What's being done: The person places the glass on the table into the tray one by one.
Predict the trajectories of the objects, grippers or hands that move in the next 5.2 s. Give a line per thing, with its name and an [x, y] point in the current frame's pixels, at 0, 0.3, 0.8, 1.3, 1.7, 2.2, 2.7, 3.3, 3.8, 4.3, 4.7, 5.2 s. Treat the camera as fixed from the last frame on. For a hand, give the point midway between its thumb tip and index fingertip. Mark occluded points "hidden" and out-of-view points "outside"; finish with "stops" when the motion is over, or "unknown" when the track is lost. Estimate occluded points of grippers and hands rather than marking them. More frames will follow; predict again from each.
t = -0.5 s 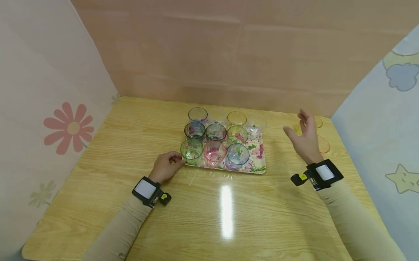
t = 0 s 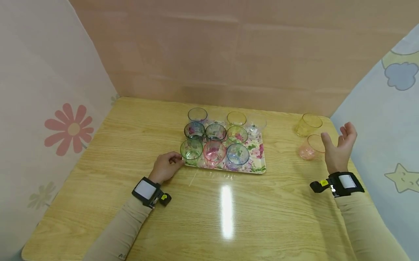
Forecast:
translucent peach-pink glass: [313, 147] [313, 147] [313, 147] [313, 147] [308, 145] [283, 140] [264, 140] [257, 142] stops
right hand: [343, 126] [341, 136] [329, 143] [322, 143] [316, 142] [288, 138] [268, 138] [260, 140] [260, 140] [261, 140] [276, 134] [325, 110]

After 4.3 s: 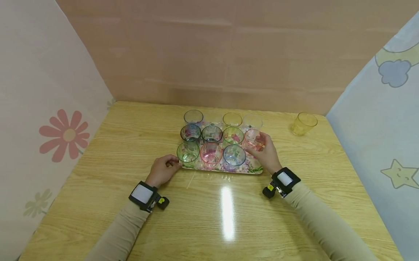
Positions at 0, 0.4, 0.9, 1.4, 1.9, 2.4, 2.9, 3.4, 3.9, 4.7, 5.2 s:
translucent yellow glass: [304, 124] [304, 124] [304, 124] [304, 124] [304, 125] [306, 126] [300, 122] [293, 133] [276, 152] [258, 160] [257, 160]
right hand: [257, 140] [272, 134] [320, 109] [325, 112] [316, 120] [315, 121] [310, 118] [302, 130] [283, 150] [262, 162] [260, 162]

